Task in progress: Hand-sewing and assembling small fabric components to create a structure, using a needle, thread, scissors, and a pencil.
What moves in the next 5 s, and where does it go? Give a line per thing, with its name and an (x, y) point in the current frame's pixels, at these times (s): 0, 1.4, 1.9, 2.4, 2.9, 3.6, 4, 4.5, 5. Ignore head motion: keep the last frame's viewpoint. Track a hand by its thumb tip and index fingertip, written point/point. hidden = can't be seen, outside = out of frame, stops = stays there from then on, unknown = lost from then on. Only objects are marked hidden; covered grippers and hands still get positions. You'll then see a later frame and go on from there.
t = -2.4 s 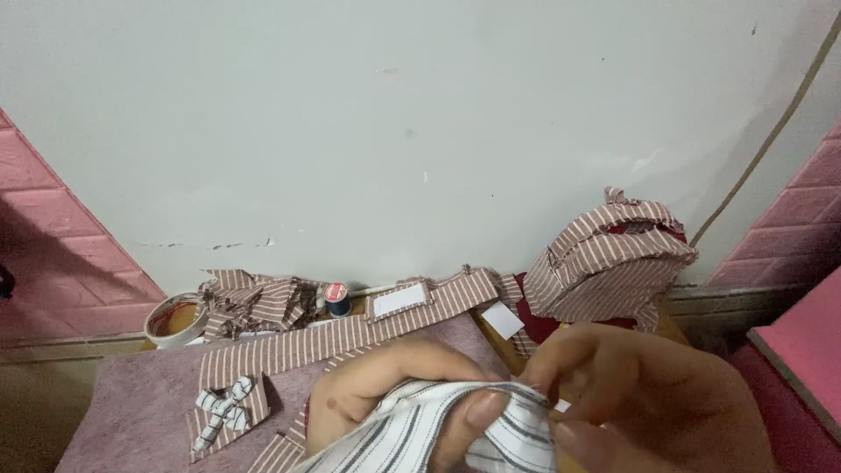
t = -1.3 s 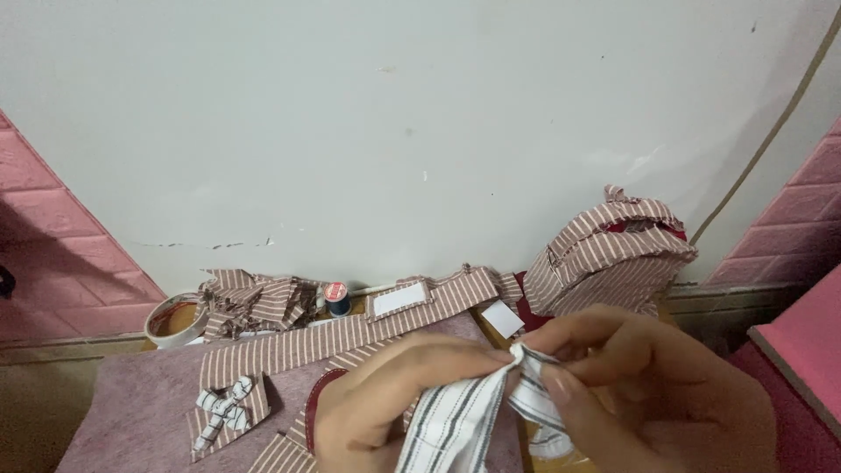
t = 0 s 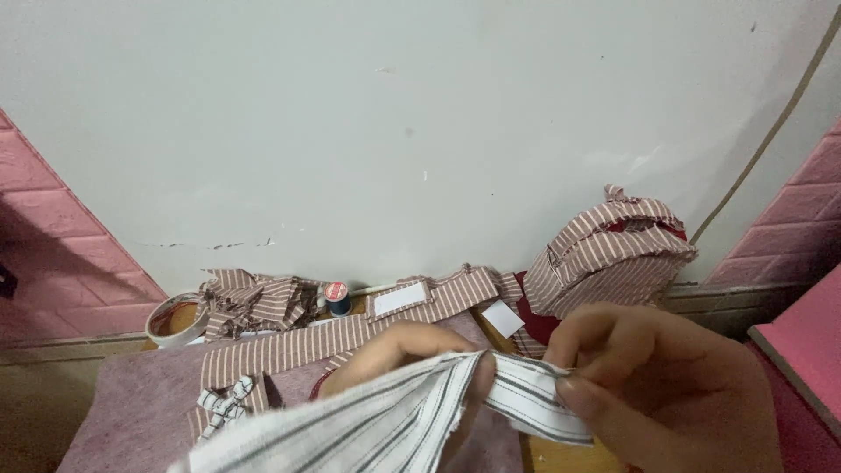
white fabric strip with dark stripes: (414, 410) (430, 417) (403, 408) (384, 384) (509, 419) (501, 421) (496, 421) (445, 419) (440, 421)
sewing needle with white thread: (557, 373) hidden (544, 376) (550, 358) (548, 349) (561, 374) (566, 381) hidden hidden
left hand: (492, 381)/(476, 354) (482, 376)/(489, 376) (451, 384)/(477, 352) (490, 367)/(483, 352) (482, 399)/(524, 382) (463, 418)/(509, 387) (461, 421)/(495, 377) (469, 384)/(484, 356) (479, 384)/(499, 369)
right hand: (562, 391)/(598, 402) (559, 408)/(599, 405) (553, 394)/(593, 401) (556, 382)/(582, 393) (553, 381)/(561, 375) (553, 370)/(580, 413) (559, 388)/(588, 423) (570, 406)/(607, 408) (575, 411)/(607, 419)

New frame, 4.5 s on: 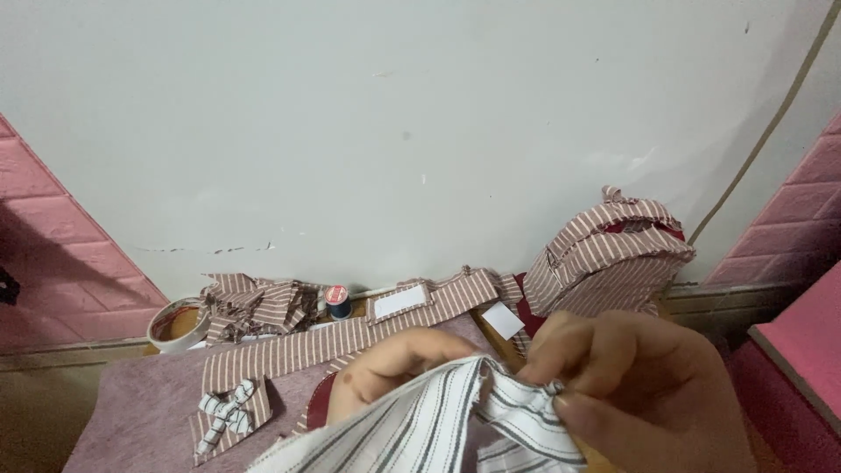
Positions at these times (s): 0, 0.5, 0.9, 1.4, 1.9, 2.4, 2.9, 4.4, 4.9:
white fabric strip with dark stripes: (440, 420) (435, 423) (395, 360) (519, 416) (401, 400) (439, 361) (415, 369) (543, 429) (538, 434)
sewing needle with white thread: hidden hidden hidden (544, 348) (544, 356) (544, 363) (543, 371) hidden hidden
left hand: (464, 386)/(479, 357) (474, 386)/(494, 370) (480, 373)/(465, 346) (476, 377)/(538, 364) (453, 387)/(463, 339) (503, 374)/(488, 368) (497, 371)/(469, 357) (452, 450)/(458, 425) (449, 463)/(464, 458)
right hand: (563, 407)/(600, 408) (567, 412)/(600, 418) (554, 402)/(597, 416) (549, 371)/(559, 385) (543, 398)/(589, 415) (557, 411)/(589, 411) (546, 386)/(583, 405) (562, 422)/(563, 399) (571, 414)/(591, 422)

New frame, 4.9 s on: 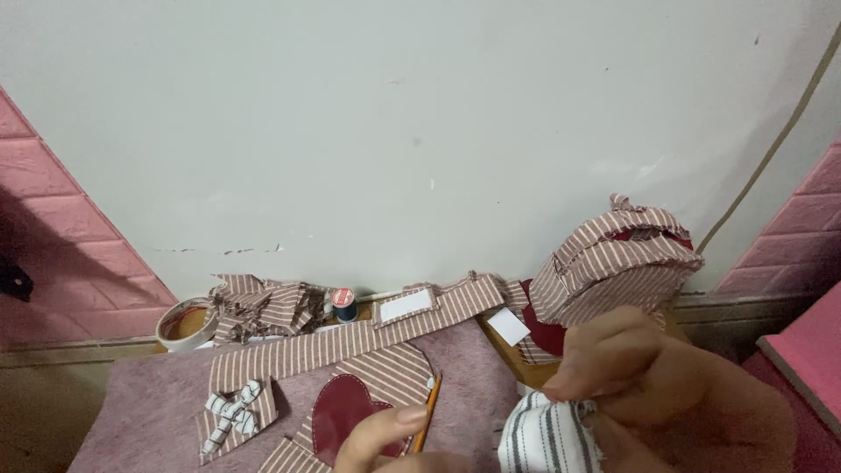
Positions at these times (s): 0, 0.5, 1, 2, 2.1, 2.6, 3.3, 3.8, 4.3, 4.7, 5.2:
white fabric strip with dark stripes: (547, 436) (550, 440) (540, 429) (536, 428) (536, 426) (538, 421) (419, 407) (433, 387) (450, 381) (436, 348) (430, 336)
sewing needle with white thread: hidden hidden hidden hidden hidden hidden hidden hidden (547, 398) (513, 363) (495, 336)
left hand: (457, 464)/(472, 461) (421, 458)/(425, 409) (494, 457)/(510, 439) (464, 447)/(482, 446) (468, 452)/(477, 449) (512, 441)/(544, 439) (457, 405)/(468, 373) (509, 399)/(491, 381) (528, 395)/(519, 386) (504, 368)/(497, 371) (485, 344)/(474, 326)
right hand: (581, 417)/(601, 425) (583, 424)/(583, 407) (592, 435)/(569, 402) (598, 430)/(570, 398) (614, 426)/(572, 397) (585, 419)/(563, 397) (569, 429)/(599, 439) (579, 432)/(592, 432) (561, 423)/(578, 427) (534, 381)/(540, 371) (520, 370)/(529, 342)

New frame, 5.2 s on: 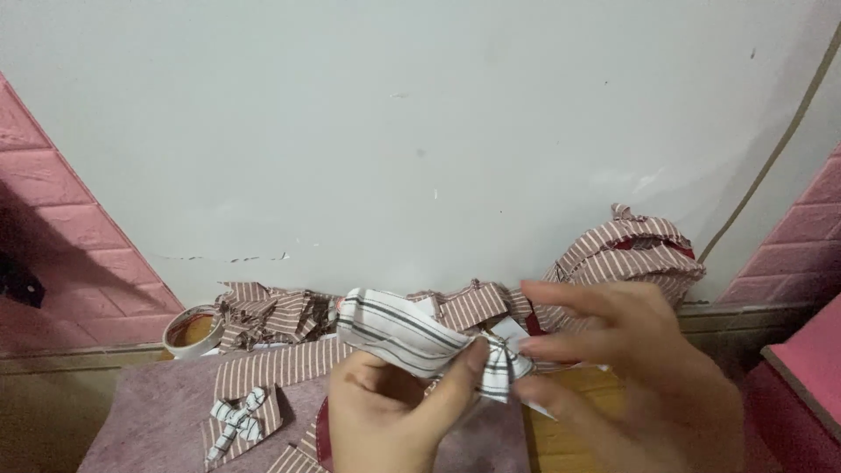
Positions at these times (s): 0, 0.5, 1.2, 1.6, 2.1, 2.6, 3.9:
white fabric strip with dark stripes: (434, 342) (456, 358) (406, 318) (389, 317) (410, 356) (398, 345) (568, 386)
sewing needle with white thread: (497, 342) (509, 355) (641, 399) hidden hidden hidden hidden
left hand: (487, 349)/(476, 332) (510, 366)/(504, 337) (437, 315)/(427, 313) (417, 304)/(413, 292) (440, 356)/(456, 351) (374, 321)/(349, 427) (343, 459)/(375, 421)
right hand: (521, 375)/(529, 346) (525, 356)/(522, 358) (732, 400)/(728, 388) unknown

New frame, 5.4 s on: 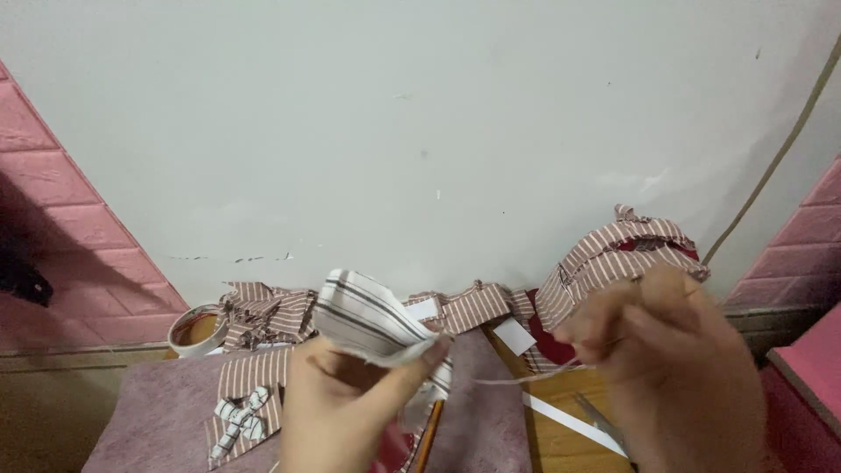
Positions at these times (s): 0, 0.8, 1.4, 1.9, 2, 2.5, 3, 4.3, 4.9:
white fabric strip with dark stripes: (384, 331) (446, 355) (438, 346) (436, 339) (436, 338) (418, 340) (411, 352) (446, 399) (428, 363)
sewing needle with white thread: (552, 372) (510, 361) (518, 363) (581, 364) (569, 378) (508, 365) (504, 387) (521, 352) (525, 391)
left hand: (444, 352)/(437, 343) (475, 366)/(472, 346) (468, 364)/(467, 348) (454, 341)/(458, 327) (453, 342)/(456, 326) (448, 347)/(448, 328) (440, 344)/(436, 324) (457, 376)/(479, 362) (467, 363)/(456, 340)
right hand: (604, 332)/(620, 335) (522, 375)/(538, 361) (506, 370)/(529, 361) (625, 306)/(600, 371) (631, 324)/(579, 291) (519, 392)/(528, 378) (515, 401)/(542, 401) (518, 369)/(558, 392) (527, 407)/(573, 411)

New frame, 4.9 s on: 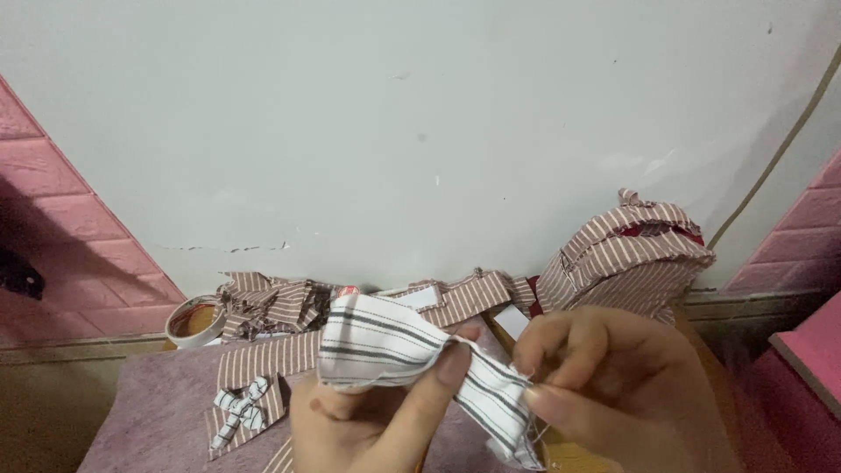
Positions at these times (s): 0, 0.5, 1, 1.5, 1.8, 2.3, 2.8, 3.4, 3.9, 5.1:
white fabric strip with dark stripes: (427, 355) (433, 367) (518, 420) (448, 360) (455, 354) (464, 360) (486, 403) (472, 370) (479, 364) (472, 372)
sewing needle with white thread: (528, 382) (536, 375) (546, 355) (540, 383) (546, 395) (546, 389) (543, 365) (546, 380) (555, 404) (544, 380)
left hand: (468, 354)/(456, 331) (478, 370)/(455, 386) (499, 392)/(538, 374) (487, 371)/(468, 355) (496, 377)/(486, 353) (499, 376)/(494, 358) (492, 384)/(495, 369) (496, 374)/(478, 374) (506, 376)/(493, 358) (499, 373)/(479, 353)
right hand: (531, 400)/(579, 403) (535, 395)/(580, 403) (538, 378)/(571, 392) (537, 397)/(593, 411) (539, 414)/(585, 418) (541, 409)/(593, 414) (546, 386)/(585, 399) (541, 393)/(589, 415) (554, 419)/(597, 418) (547, 402)/(565, 397)

